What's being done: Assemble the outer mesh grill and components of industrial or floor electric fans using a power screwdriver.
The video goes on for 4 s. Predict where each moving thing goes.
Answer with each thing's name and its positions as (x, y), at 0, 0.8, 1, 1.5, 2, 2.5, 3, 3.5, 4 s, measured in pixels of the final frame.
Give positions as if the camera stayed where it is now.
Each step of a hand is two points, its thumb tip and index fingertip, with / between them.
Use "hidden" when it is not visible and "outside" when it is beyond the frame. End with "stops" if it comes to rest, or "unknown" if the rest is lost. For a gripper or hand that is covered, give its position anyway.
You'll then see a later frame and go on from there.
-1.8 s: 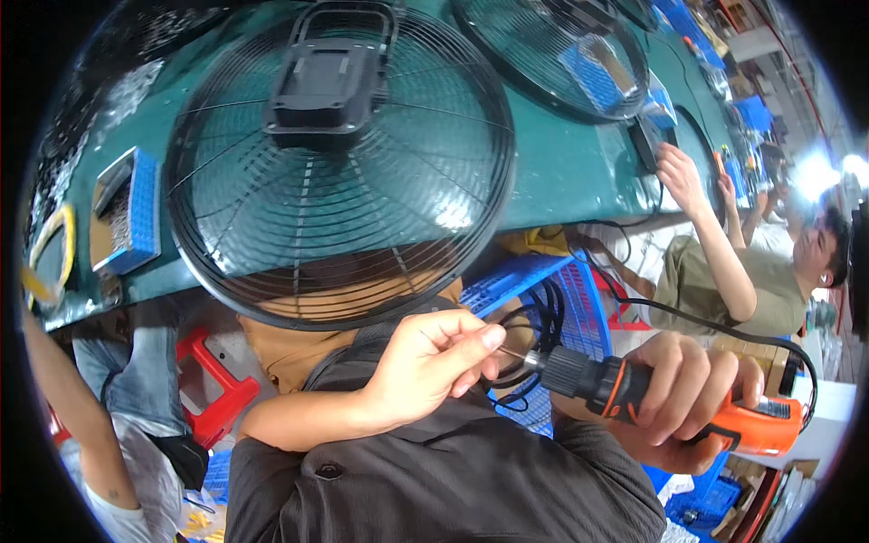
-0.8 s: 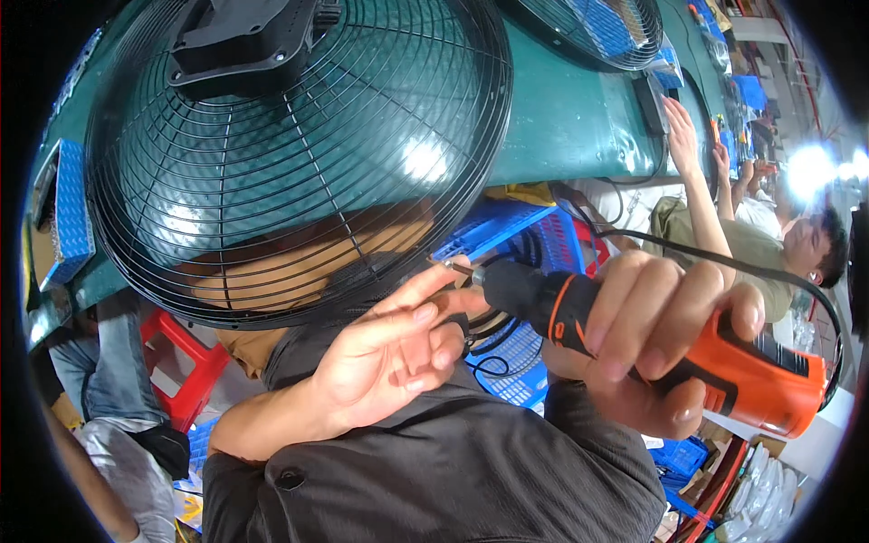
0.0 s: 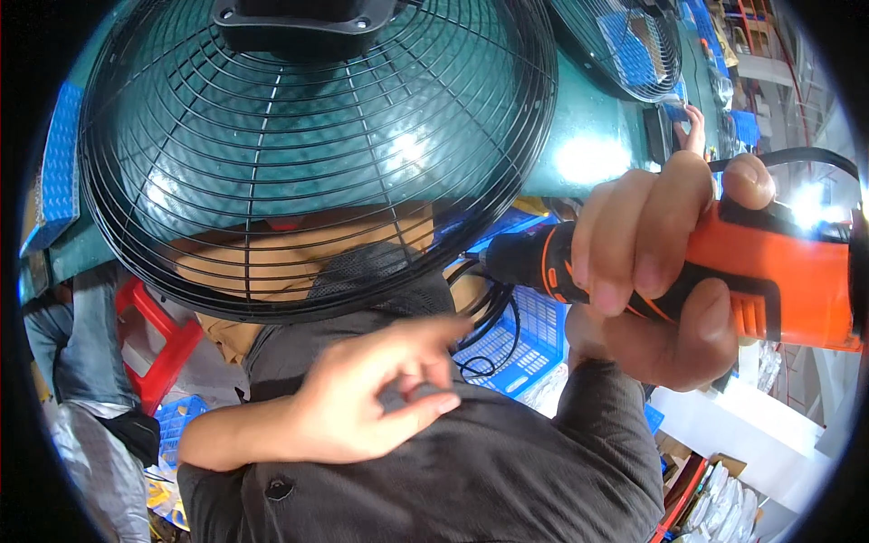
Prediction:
orange and black power screwdriver: (686, 271) (664, 344) (645, 366) (662, 349) (653, 201) (604, 122) (689, 208) (675, 199) (664, 174)
black fan grill with motor housing and handle: (312, 115) (316, 111) (310, 113) (323, 111) (320, 76) (307, 48) (321, 75) stops
left hand: (437, 401)/(461, 324) (351, 315)/(328, 226) (347, 317)/(326, 230) (348, 315)/(343, 229) (301, 328)/(188, 195) (295, 286)/(176, 156) unknown
right hand: (731, 330)/(762, 138) (679, 403)/(764, 278) (650, 431)/(744, 328) (631, 413)/(716, 340) (645, 187)/(644, 156) (583, 121)/(574, 108) (684, 172)/(702, 163) (677, 166)/(694, 158) (668, 148)/(675, 136)

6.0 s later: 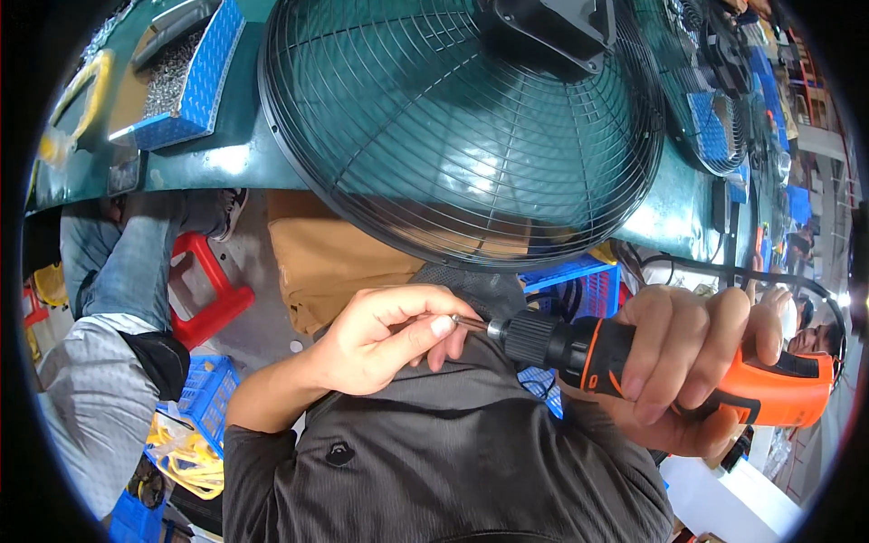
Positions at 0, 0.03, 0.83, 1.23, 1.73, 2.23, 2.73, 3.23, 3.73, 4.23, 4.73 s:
orange and black power screwdriver: (668, 367) (670, 369) (619, 367) (571, 420) (574, 427) (568, 371) (525, 352) (730, 282) (684, 228) (734, 260) (727, 256)
black fan grill with motor housing and handle: (464, 98) (464, 98) (464, 98) (464, 98) (457, 114) (456, 120) (465, 113) (462, 98) (476, 96) stops
small silver screw: (454, 318) (455, 319) (430, 252) (437, 254) (437, 259) (413, 236) (381, 230) (441, 269) hidden hidden hidden
left hand: (444, 321)/(473, 321) (445, 323)/(474, 324) (428, 269)/(378, 232) (395, 277)/(304, 227) (434, 282)/(424, 243) (441, 283)/(430, 251) (444, 281)/(435, 246) (325, 221)/(354, 212) (472, 280)/(487, 284) (173, 112)/(175, 85) (172, 97)/(172, 89)
right hand: (720, 423)/(766, 335) (719, 425)/(767, 336) (609, 478)/(723, 396) (529, 520)/(625, 502) (556, 500)/(636, 480) (553, 499)/(724, 421) (468, 458)/(567, 394) (757, 273)/(760, 213) (686, 198)/(679, 191) (734, 226)/(743, 213) (725, 225)/(743, 215)

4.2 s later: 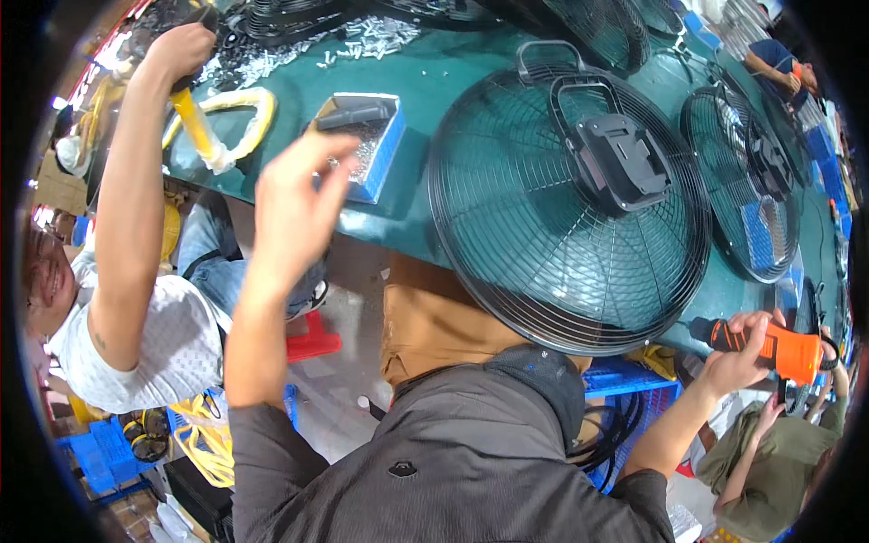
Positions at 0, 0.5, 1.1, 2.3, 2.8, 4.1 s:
orange and black power screwdriver: (760, 345) (750, 340) (747, 399) (636, 461) (633, 442) (615, 369)
small silver screw: hidden hidden hidden (519, 370) (528, 373) (514, 309)
left hand: (356, 179)/(358, 160) (340, 162)/(339, 155) (467, 356)/(483, 349) (515, 353)/(521, 372) (515, 356)/(529, 373) (499, 363)/(540, 351)
right hand: (759, 313)/(770, 301) (747, 312)/(765, 301) (786, 419)/(798, 363) (638, 519)/(695, 487) (631, 504)/(685, 453) (612, 444)/(668, 353)

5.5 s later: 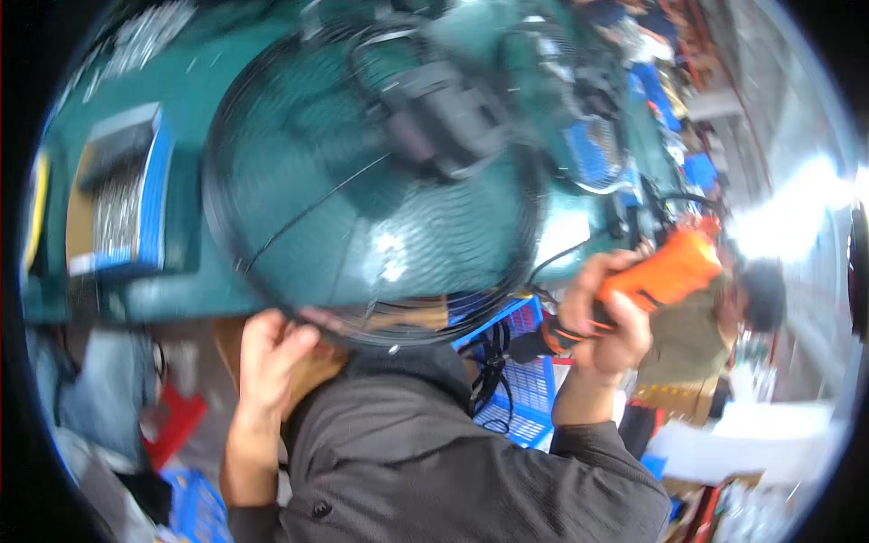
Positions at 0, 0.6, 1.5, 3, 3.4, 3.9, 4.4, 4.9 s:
orange and black power screwdriver: (625, 296) (569, 235) (624, 266) (593, 419) (578, 422) (562, 434) (552, 408) (540, 382)
small silver screw: hidden hidden hidden (403, 384) (399, 369) (398, 371) (393, 350) (372, 347)
left hand: (314, 332)/(321, 317) (420, 341)/(427, 357) (122, 228)/(118, 215) (376, 376)/(413, 377) (382, 368)/(417, 362) (382, 368)/(414, 368) (388, 386)/(411, 346) (387, 390)/(385, 370)
right hand: (617, 302)/(621, 260) (550, 232)/(548, 228) (625, 246)/(628, 226) (654, 459)/(678, 393) (627, 479)/(663, 416) (605, 494)/(644, 441) (584, 482)/(630, 414) (587, 457)/(625, 357)

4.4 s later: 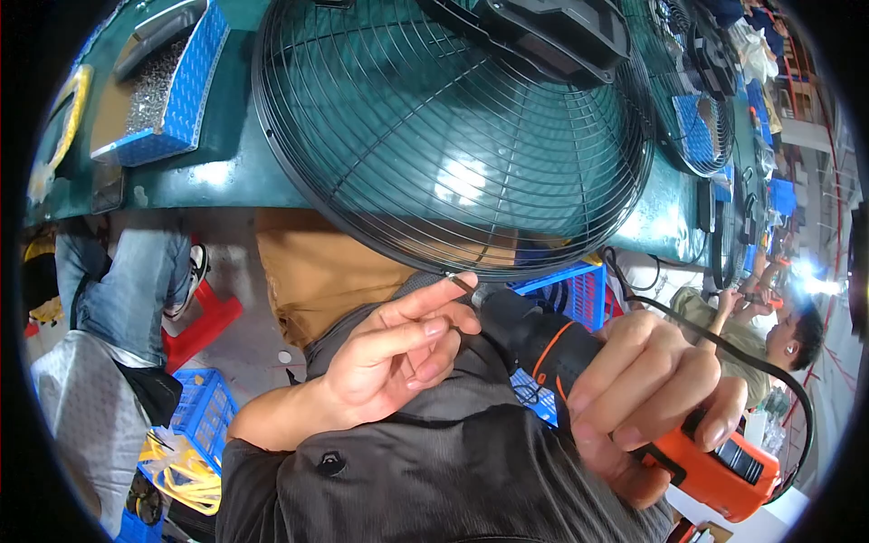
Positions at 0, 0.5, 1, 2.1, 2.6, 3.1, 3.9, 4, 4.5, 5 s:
orange and black power screwdriver: (627, 396) (632, 360) (627, 355) (592, 361) (598, 353) (580, 384) (646, 282) (640, 281) (725, 265) (717, 237)
black fan grill with motor housing and handle: (455, 109) (455, 109) (451, 114) (451, 120) (453, 120) (457, 117) (446, 93) (443, 100) (470, 96) (470, 96)
small silver screw: (449, 274) (423, 265) (422, 265) (409, 270) (409, 269) (404, 269) (413, 269) (442, 289) hidden hidden
left hand: (431, 321)/(468, 279) (429, 325)/(432, 301) (426, 284)/(415, 244) (429, 285)/(435, 263) (429, 283)/(430, 276) (430, 284)/(435, 266) (310, 218)/(314, 251) (347, 249)/(351, 278) (409, 293)/(414, 268) (159, 119)/(160, 108)
right hand: (630, 500)/(713, 431) (657, 476)/(749, 355) (659, 469)/(759, 339) (624, 511)/(730, 386) (612, 511)/(691, 448) (553, 502)/(575, 488) (643, 270)/(640, 250) (641, 269)/(637, 251) (741, 247)/(742, 226) (723, 217)/(728, 205)

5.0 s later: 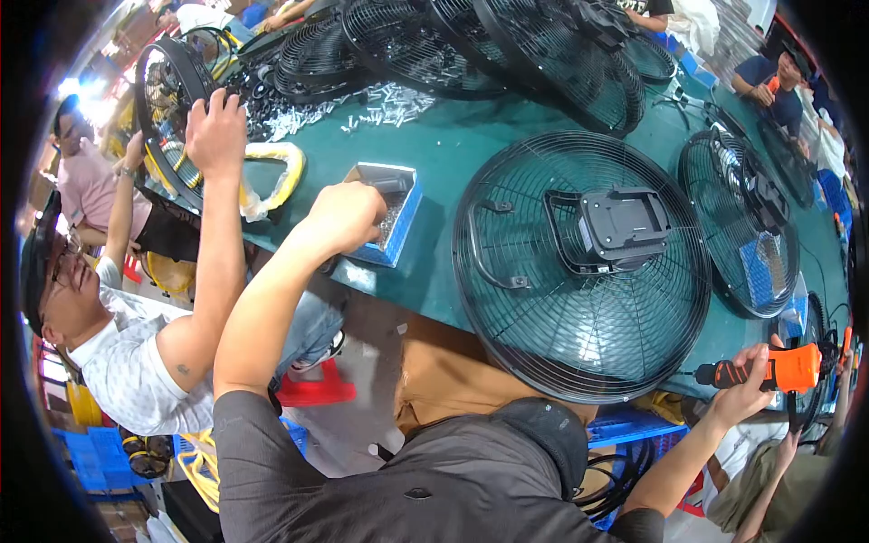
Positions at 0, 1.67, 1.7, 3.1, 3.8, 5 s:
orange and black power screwdriver: (760, 371) (646, 451) (641, 453) (616, 469) (602, 474) (595, 396)
small silver screw: hidden hidden hidden (506, 420) (514, 414) (506, 353)
left hand: (372, 231)/(372, 224) (477, 404)/(497, 395) (475, 405)/(494, 394) (509, 385)/(499, 430) (516, 389)/(522, 422) (484, 407)/(522, 385)
right hand: (764, 349)/(773, 337) (672, 478)/(692, 427) (671, 477)/(690, 426) (635, 519)/(680, 464) (603, 522)/(652, 480) (600, 447)/(643, 377)

